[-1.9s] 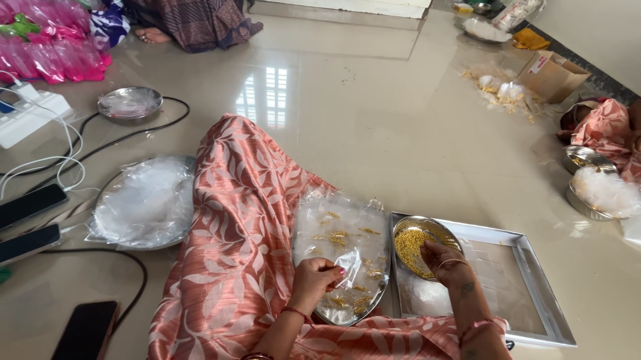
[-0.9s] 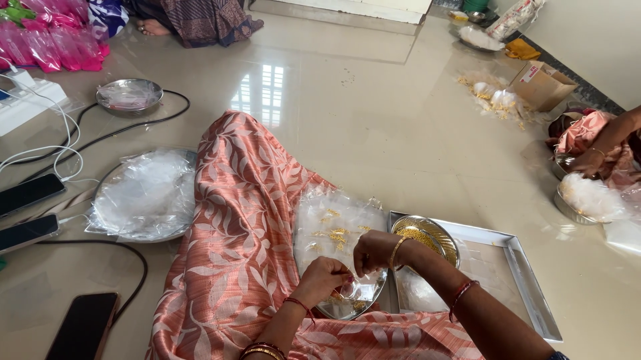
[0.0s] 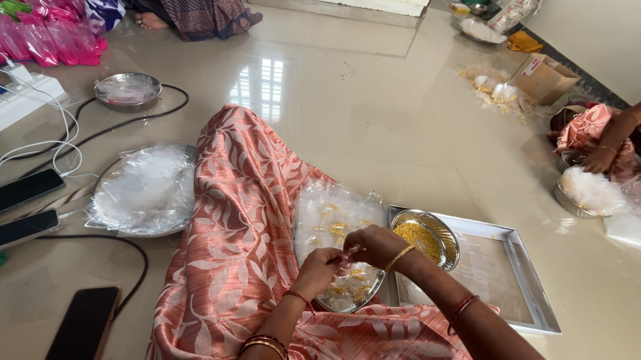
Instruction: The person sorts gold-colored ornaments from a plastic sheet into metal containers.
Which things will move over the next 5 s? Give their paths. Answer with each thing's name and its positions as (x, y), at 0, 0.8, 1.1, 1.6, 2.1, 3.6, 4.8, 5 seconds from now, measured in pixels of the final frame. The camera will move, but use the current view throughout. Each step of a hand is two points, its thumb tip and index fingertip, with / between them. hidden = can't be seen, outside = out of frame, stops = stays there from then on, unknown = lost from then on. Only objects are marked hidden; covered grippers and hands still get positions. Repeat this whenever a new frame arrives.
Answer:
small clear plastic pouch: hidden hidden hidden hidden (364, 260) (357, 285) (349, 279) (350, 278)
left hand: (339, 263)/(347, 260) (329, 260)/(325, 259) (326, 258)/(324, 259) (326, 258)/(325, 260) (349, 262)/(350, 264) (353, 282)/(351, 279) (342, 247)/(354, 259) (343, 248)/(356, 257)
right hand: (350, 255)/(349, 254) (452, 256)/(451, 256) (419, 285)/(431, 282) (441, 263)/(444, 263) (384, 241)/(383, 237) (359, 270)/(355, 273) (350, 261)/(347, 260) (349, 260)/(345, 260)

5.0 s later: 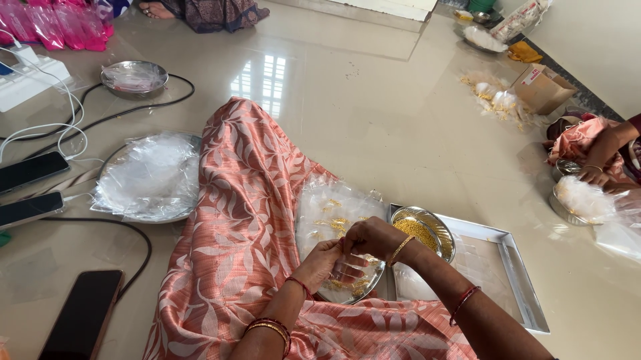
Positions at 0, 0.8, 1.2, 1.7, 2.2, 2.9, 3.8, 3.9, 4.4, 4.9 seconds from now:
small clear plastic pouch: (351, 268) (346, 255) hidden hidden hidden hidden hidden hidden hidden hidden
small clear plastic pouch: hidden hidden hidden hidden (367, 260) (352, 250) (367, 264) (366, 263) (367, 266) (359, 265)
left hand: (345, 239)/(357, 248) (329, 232)/(335, 238) (319, 234)/(322, 238) (317, 236)/(321, 240) (350, 245)/(351, 251) (348, 251)/(347, 252) (356, 260)/(354, 261) (356, 260)/(354, 262) (358, 261)/(357, 263) (357, 251)/(363, 256)
right hand: (351, 250)/(347, 250) (353, 242)/(354, 242) (421, 247)/(422, 246) (426, 276)/(431, 278) (381, 245)/(380, 247) (400, 243)/(402, 241) (375, 241)/(372, 242) (373, 245)/(371, 247) (372, 251)/(368, 254) (369, 257)/(361, 258)

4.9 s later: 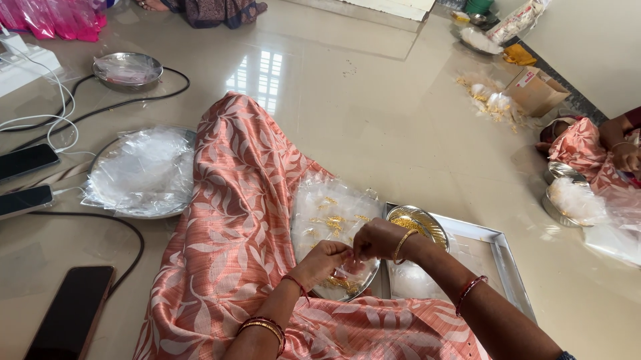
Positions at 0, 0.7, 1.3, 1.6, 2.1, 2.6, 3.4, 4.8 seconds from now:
small clear plastic pouch: hidden hidden hidden hidden hidden hidden (353, 253) (361, 265)
left hand: (352, 254)/(358, 259) (350, 245)/(363, 253) (343, 253)/(346, 258) (320, 254)/(314, 259) (323, 251)/(318, 261) (326, 252)/(323, 259) (343, 247)/(343, 249) (356, 261)/(351, 261)
right hand: (365, 260)/(356, 261) (360, 248)/(359, 248) (360, 241)/(361, 240) (350, 242)/(349, 242) (395, 281)/(407, 278) (409, 275)/(417, 273) (406, 240)/(412, 240) (360, 252)/(357, 250)

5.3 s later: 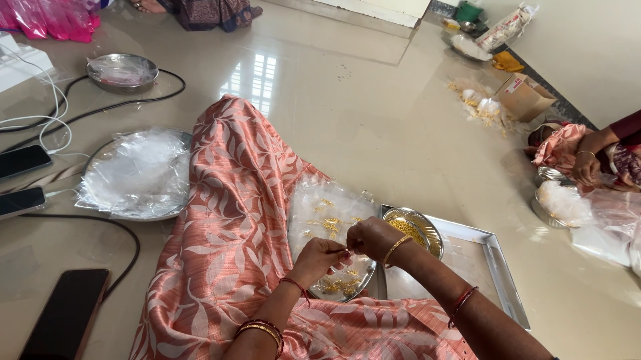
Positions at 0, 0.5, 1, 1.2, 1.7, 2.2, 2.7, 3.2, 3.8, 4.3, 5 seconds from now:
small clear plastic pouch: hidden hidden hidden hidden hidden hidden (355, 260) (347, 250) (350, 253) (359, 257) (359, 264)
left hand: (349, 252)/(350, 256) (348, 253)/(350, 256) (348, 254)/(350, 257) (341, 251)/(347, 252) (312, 247)/(306, 240) (308, 242)/(304, 235) (347, 253)/(345, 262) (341, 256)/(340, 258) (342, 255)/(342, 257) (349, 258)/(348, 262) (348, 256)/(348, 259)
right hand: (353, 249)/(353, 247) (353, 242)/(350, 244) (349, 240)/(351, 241) (382, 218)/(378, 218) (427, 272)/(427, 275) (416, 277)/(420, 274) (363, 250)/(363, 250) (391, 240)/(400, 238) (402, 241)/(398, 240) (376, 234)/(372, 234) (372, 250)/(374, 244)

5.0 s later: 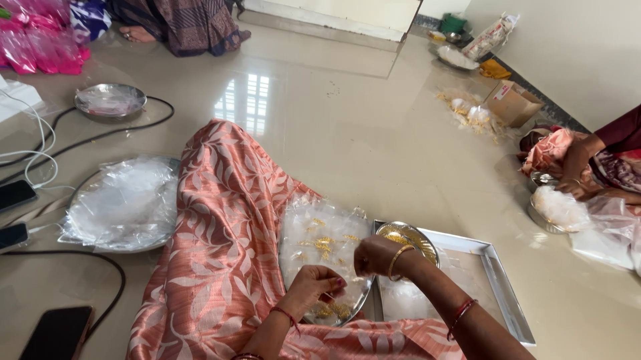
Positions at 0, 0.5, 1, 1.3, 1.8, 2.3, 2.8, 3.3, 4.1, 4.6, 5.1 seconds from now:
small clear plastic pouch: (354, 287) (353, 289) (345, 289) (344, 288) (336, 292) hidden hidden hidden hidden hidden hidden
small clear plastic pouch: hidden hidden hidden hidden hidden hidden hidden (351, 280) (336, 273) (340, 267) (353, 279)
left hand: (342, 279)/(342, 283) (343, 278)/(346, 281) (338, 274)/(344, 271) (337, 271)/(345, 269) (314, 266)/(317, 269) (316, 266)/(318, 269) (312, 266)/(315, 270) (340, 266)/(344, 277) (334, 269)/(336, 271) (336, 270)/(334, 271) (343, 276)/(340, 278)
right hand: (366, 272)/(367, 265) (355, 271)/(352, 272) (357, 272)/(356, 275) (348, 269)/(347, 268) (349, 273)/(348, 271) (396, 301)/(407, 295) (415, 289)/(419, 288) (368, 271)/(364, 269) (391, 242)/(394, 242) (384, 252)/(380, 249) (397, 246)/(392, 244)

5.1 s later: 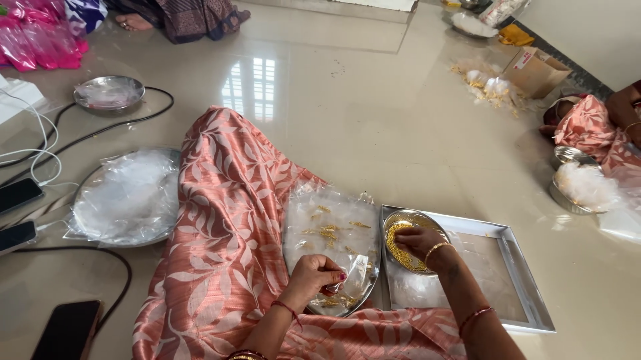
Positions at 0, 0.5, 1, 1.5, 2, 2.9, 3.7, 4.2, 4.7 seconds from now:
small clear plastic pouch: (354, 274) (357, 278) (355, 285) (350, 284) (344, 282) hidden hidden hidden hidden
small clear plastic pouch: hidden hidden hidden hidden hidden hidden hidden (351, 272) (351, 255)
left hand: (343, 271)/(340, 273) (345, 277)/(343, 278) (348, 281)/(344, 280) (342, 265)/(353, 263) (341, 267)/(351, 266) (320, 261)/(322, 265) (312, 260)/(314, 265) (342, 265)/(344, 268) (336, 262)/(339, 264)
right hand: (402, 235)/(398, 232) (357, 259)/(352, 260) (355, 263)/(350, 270) (349, 266)/(357, 264) (340, 255)/(343, 254) (358, 213)/(358, 211) (423, 282)/(424, 279) (358, 272)/(358, 259) (402, 254)/(415, 252)

